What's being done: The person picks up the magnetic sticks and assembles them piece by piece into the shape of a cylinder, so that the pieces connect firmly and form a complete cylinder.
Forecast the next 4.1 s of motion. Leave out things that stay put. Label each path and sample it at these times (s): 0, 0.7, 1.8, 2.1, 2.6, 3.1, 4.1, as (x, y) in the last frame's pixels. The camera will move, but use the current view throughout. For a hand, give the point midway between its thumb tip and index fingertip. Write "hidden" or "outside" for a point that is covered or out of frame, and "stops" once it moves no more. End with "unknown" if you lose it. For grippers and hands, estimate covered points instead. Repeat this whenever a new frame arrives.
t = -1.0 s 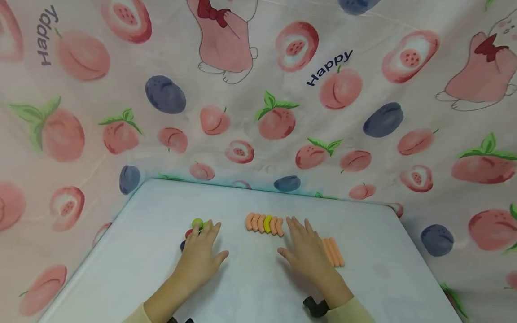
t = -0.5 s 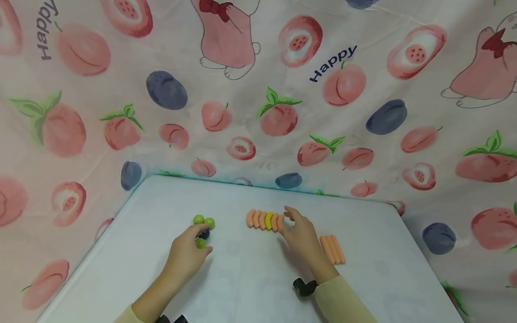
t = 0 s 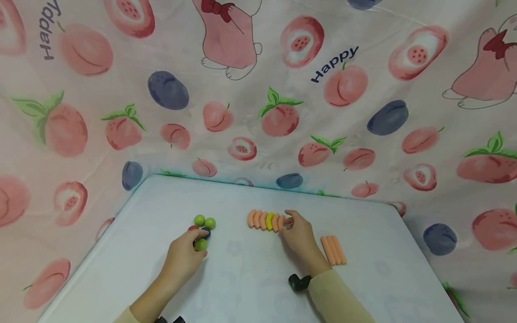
green magnetic ball: (201, 244) (216, 256) (239, 250) (247, 251) (251, 254) (252, 259) (252, 259)
curved peach magnetic stick: (281, 223) (282, 222) (267, 258) (262, 265) (264, 266) stops
left hand: (209, 243) (221, 255) (243, 248) (250, 250) (255, 252) (247, 230) (251, 219)
right hand: (284, 220) (285, 223) (271, 258) (267, 265) (269, 266) stops

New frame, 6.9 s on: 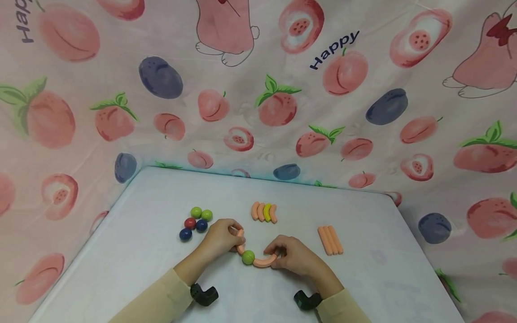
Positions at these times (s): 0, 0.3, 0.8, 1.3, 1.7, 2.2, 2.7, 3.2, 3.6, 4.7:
green magnetic ball: (248, 257) (248, 258) (247, 260) (248, 261) (252, 262) (255, 263) stops
curved peach magnetic stick: (265, 263) (264, 262) (264, 262) (264, 257) (266, 254) (268, 251) (264, 250) (261, 249) stops
curved peach magnetic stick: (240, 242) (237, 245) (236, 250) (235, 253) (237, 257) (238, 260) (236, 262) (235, 267) (235, 267) (236, 271)
dark blue magnetic ball: (186, 234) (186, 234) (186, 234) (186, 234) (186, 234) (186, 234) (188, 234) (186, 234) (195, 237) (248, 235)
left hand: (245, 236) (242, 239) (239, 242) (237, 245) (237, 247) (227, 250) (192, 235) (190, 234) (200, 238) (251, 233)
right hand: (269, 258) (270, 257) (270, 257) (267, 245) (267, 240) (267, 238) (264, 237) (259, 236) stops

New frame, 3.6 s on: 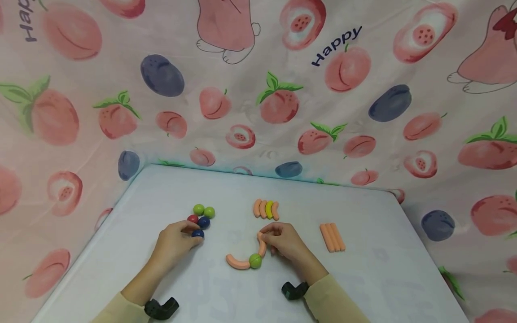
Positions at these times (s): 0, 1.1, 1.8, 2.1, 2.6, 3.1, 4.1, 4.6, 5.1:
green magnetic ball: (255, 261) (256, 263) (265, 259) (265, 256) (265, 254) (264, 255) hidden hidden hidden
curved peach magnetic stick: (263, 246) (262, 247) (264, 242) (265, 239) stops
curved peach magnetic stick: (237, 264) (238, 268) (248, 268) (249, 266) (251, 264) stops
dark blue magnetic ball: (198, 234) (250, 232) (251, 231) stops
dark blue magnetic ball: (204, 223) (204, 223) (204, 223) (204, 223) (204, 223) (203, 224) (202, 228) (219, 240) (233, 254)
left hand: (203, 235) (253, 230) (255, 230) (255, 228) (255, 226) (232, 224) (208, 227) (225, 239) (239, 249)
right hand: (261, 234) (261, 236) (263, 232) (265, 233) (267, 243) (258, 258) (254, 266) (253, 262) (252, 261)

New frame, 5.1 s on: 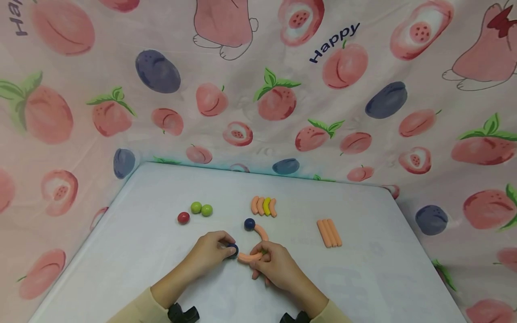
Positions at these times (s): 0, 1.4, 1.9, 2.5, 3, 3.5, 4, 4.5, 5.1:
green magnetic ball: hidden (262, 250) (263, 250) (252, 259) (242, 261) (236, 262) stops
curved peach magnetic stick: (263, 232) (263, 233) (263, 238) (263, 246) (258, 255) (254, 259) stops
curved peach magnetic stick: (250, 258) (245, 256) (247, 256) (237, 252) (231, 251) (228, 251) (227, 247) stops
dark blue magnetic ball: (250, 224) (254, 222) (254, 223) (260, 230) (261, 236) (261, 241) stops
dark blue magnetic ball: (232, 251) (232, 244) (233, 244) (232, 234) (235, 230) (237, 230) stops
left hand: (237, 247) (237, 241) (234, 244) (233, 234) (236, 231) (239, 231) stops
right hand: (251, 258) (263, 226) (256, 221) (262, 228) (264, 235) (264, 242) (272, 224) (273, 209) (278, 209)

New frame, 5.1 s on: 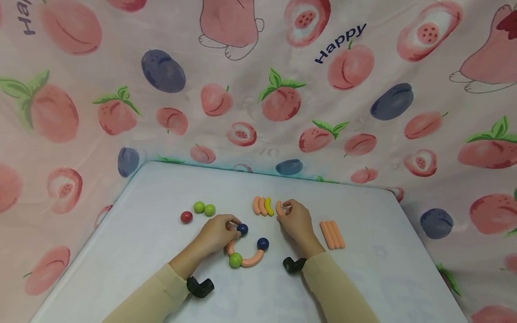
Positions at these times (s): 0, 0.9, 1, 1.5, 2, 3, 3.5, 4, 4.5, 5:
green magnetic ball: (235, 260) (235, 260) (235, 260) (236, 260) (236, 259) (237, 261) (238, 263) (242, 263) (244, 265) (245, 267)
dark blue magnetic ball: (242, 230) (243, 230) (243, 230) (242, 230) (242, 229) (243, 230) (240, 230) (236, 230) (234, 233) (232, 236)
curved peach magnetic stick: (279, 208) (262, 223) (260, 224) (258, 227) (259, 231) (258, 231) (255, 231) (251, 229) (248, 230) (246, 231)
right hand: (281, 210) (269, 223) (268, 225) (265, 228) (265, 229) (265, 231) (262, 229) (272, 229) (305, 228) (325, 226)

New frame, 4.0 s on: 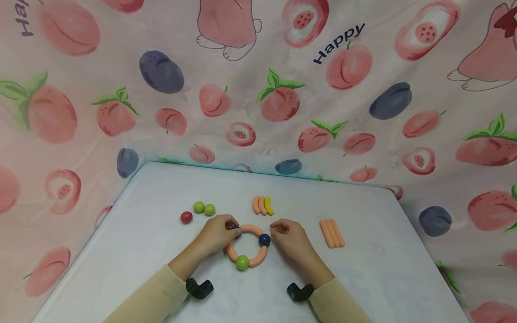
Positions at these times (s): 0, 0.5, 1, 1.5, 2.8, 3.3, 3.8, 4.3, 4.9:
green magnetic ball: (242, 263) (244, 264) (245, 266) (246, 266) (258, 263) (262, 264) stops
curved peach magnetic stick: (260, 257) (261, 256) (261, 256) (261, 256) (267, 247) stops
curved peach magnetic stick: (230, 251) (230, 254) (230, 255) (230, 256) (241, 260) (243, 263) (245, 266) stops
dark blue magnetic ball: (236, 230) (234, 233) (232, 236) (231, 236) (234, 243) (235, 247) stops
straight peach magnetic stick: (326, 234) (326, 232) (325, 229) (321, 231) (271, 220) (265, 219) stops
left hand: (242, 229) (239, 232) (237, 234) (236, 235) (236, 241) (237, 244) (236, 248) (243, 232) (263, 228)
right hand: (272, 229) (305, 227) (324, 225) (323, 229) (270, 219) (265, 217) (263, 219) (277, 223) (308, 227)

